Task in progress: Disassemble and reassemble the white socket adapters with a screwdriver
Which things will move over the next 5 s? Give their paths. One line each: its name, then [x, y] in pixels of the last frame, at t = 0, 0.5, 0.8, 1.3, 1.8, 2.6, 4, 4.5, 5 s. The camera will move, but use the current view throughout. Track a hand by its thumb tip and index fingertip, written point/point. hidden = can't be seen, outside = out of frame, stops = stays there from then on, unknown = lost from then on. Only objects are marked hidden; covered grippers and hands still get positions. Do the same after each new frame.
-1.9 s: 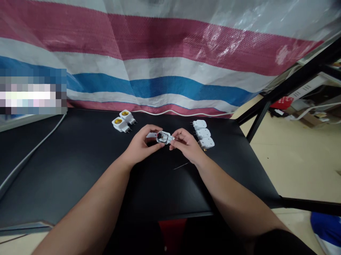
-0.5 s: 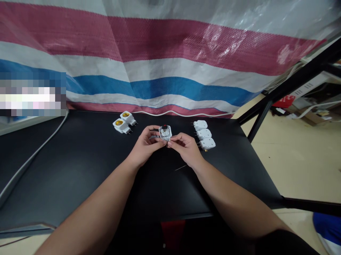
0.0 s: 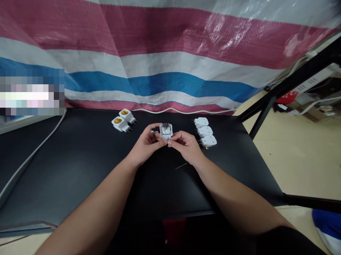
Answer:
white socket adapter body: [166, 131] [167, 131] [167, 130] [167, 130] [167, 131] [166, 133] [149, 123] [165, 141] [165, 147]
left hand: [167, 142]/[163, 126] [167, 142]/[162, 125] [167, 142]/[162, 124] [167, 143]/[162, 124] [167, 143]/[162, 124] [167, 144]/[163, 126] [148, 126]/[145, 119] [166, 149]/[167, 132] [166, 156]/[169, 139]
right hand: [167, 142]/[172, 142] [167, 142]/[173, 143] [168, 141]/[173, 138] [168, 140]/[170, 139] [169, 141]/[172, 141] [167, 144]/[171, 143] [169, 155]/[166, 151] [173, 143]/[169, 135] [172, 146]/[167, 142]

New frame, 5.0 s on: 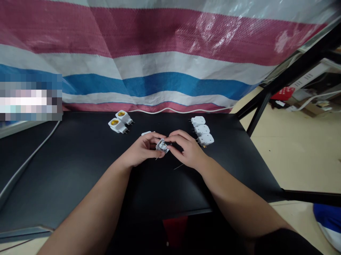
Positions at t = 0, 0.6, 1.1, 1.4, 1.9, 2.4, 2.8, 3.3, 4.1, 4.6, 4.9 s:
white socket adapter body: [162, 147] [160, 142] [161, 140] [162, 142] [162, 141] [160, 141] [161, 142] [154, 134] [160, 135] [162, 139] [164, 140]
left hand: [163, 156]/[166, 139] [162, 151]/[162, 135] [163, 150]/[162, 135] [165, 154]/[165, 137] [165, 151]/[165, 135] [165, 151]/[165, 134] [166, 153]/[166, 135] [159, 141]/[155, 127] [166, 138]/[161, 128] [171, 143]/[167, 134] [171, 145]/[169, 134]
right hand: [169, 146]/[163, 142] [171, 148]/[167, 145] [166, 146]/[173, 146] [168, 144]/[167, 142] [172, 142]/[172, 145] [168, 144]/[163, 141] [168, 144]/[168, 146] [172, 151]/[169, 153] [172, 139]/[171, 138] [170, 139]/[169, 141] [169, 141]/[172, 143]

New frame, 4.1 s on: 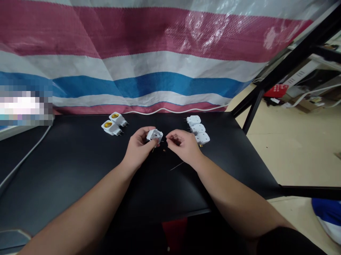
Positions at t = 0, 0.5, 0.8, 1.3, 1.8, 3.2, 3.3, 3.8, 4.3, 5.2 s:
white socket adapter body: [155, 136] [157, 140] [158, 141] [159, 140] [157, 138] [158, 141] [158, 141] [159, 143] [159, 140] [156, 137]
left hand: [161, 139]/[156, 129] [166, 144]/[162, 135] [166, 146]/[164, 135] [165, 145]/[162, 131] [164, 144]/[159, 130] [166, 148]/[164, 135] [166, 148]/[164, 136] [167, 149]/[167, 138] [165, 150]/[162, 133] [163, 145]/[158, 131]

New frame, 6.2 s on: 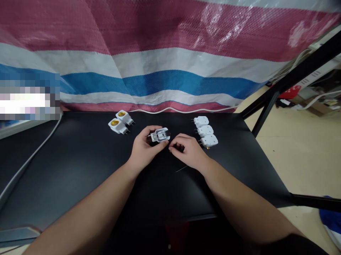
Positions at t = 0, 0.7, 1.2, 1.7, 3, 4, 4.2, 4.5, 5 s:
white socket adapter body: [160, 135] [162, 137] [172, 131] [170, 133] [170, 136] [171, 136] [171, 136] [168, 139] [161, 143]
left hand: [168, 142]/[162, 129] [169, 142]/[163, 131] [155, 142]/[158, 131] [157, 137]/[159, 130] [154, 135]/[154, 133] [162, 139]/[159, 128] [162, 139]/[158, 126] [167, 145]/[161, 129] [170, 146]/[165, 137]
right hand: [171, 148]/[171, 150] [170, 148]/[170, 130] [176, 138]/[177, 123] [174, 140]/[175, 127] [173, 144]/[174, 132] [173, 143]/[174, 132] [173, 144]/[174, 132] [170, 147]/[170, 135] [167, 153]/[166, 141]

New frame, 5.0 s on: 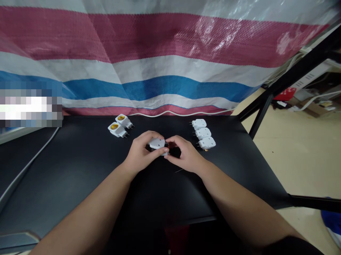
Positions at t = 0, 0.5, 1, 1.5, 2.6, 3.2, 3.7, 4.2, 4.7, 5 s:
white socket adapter body: [160, 146] [161, 145] [160, 146] [160, 146] [160, 144] [161, 145] [162, 145] [162, 144] [165, 145] [167, 143]
white adapter cover plate: [157, 143] [159, 144] [159, 144] [159, 145] [158, 143] [157, 144] [159, 143] [161, 143] [165, 145] [167, 143]
right hand: [166, 156]/[165, 144] [165, 155]/[166, 144] [165, 155]/[166, 144] [165, 155]/[167, 143] [165, 155]/[168, 145] [165, 154]/[168, 144] [166, 151]/[170, 142] [168, 148]/[170, 138] [169, 146]/[171, 140] [170, 144]/[172, 137]

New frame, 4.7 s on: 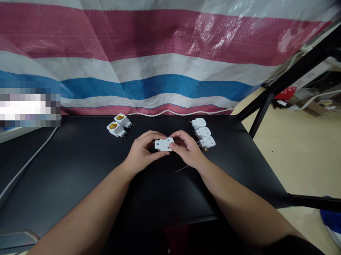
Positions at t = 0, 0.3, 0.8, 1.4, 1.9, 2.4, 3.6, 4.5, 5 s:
white socket adapter body: [165, 145] [166, 142] [168, 138] [168, 138] [168, 140] [175, 129] [180, 124] stops
white adapter cover plate: [164, 145] [166, 142] [168, 140] [168, 139] [168, 141] [175, 128] [180, 122] stops
left hand: [170, 154]/[167, 140] [168, 151]/[165, 136] [164, 141]/[161, 137] [160, 136]/[158, 136] [163, 138]/[157, 137] [163, 142]/[155, 136] [164, 145]/[159, 141] [164, 146]/[161, 143] [164, 146]/[162, 143]
right hand: [168, 146]/[170, 140] [169, 144]/[171, 137] [171, 142]/[174, 136] [173, 141]/[169, 133] [168, 147]/[167, 135] [176, 135]/[174, 125] [173, 157]/[170, 156] [174, 143]/[176, 135] [172, 143]/[178, 137]

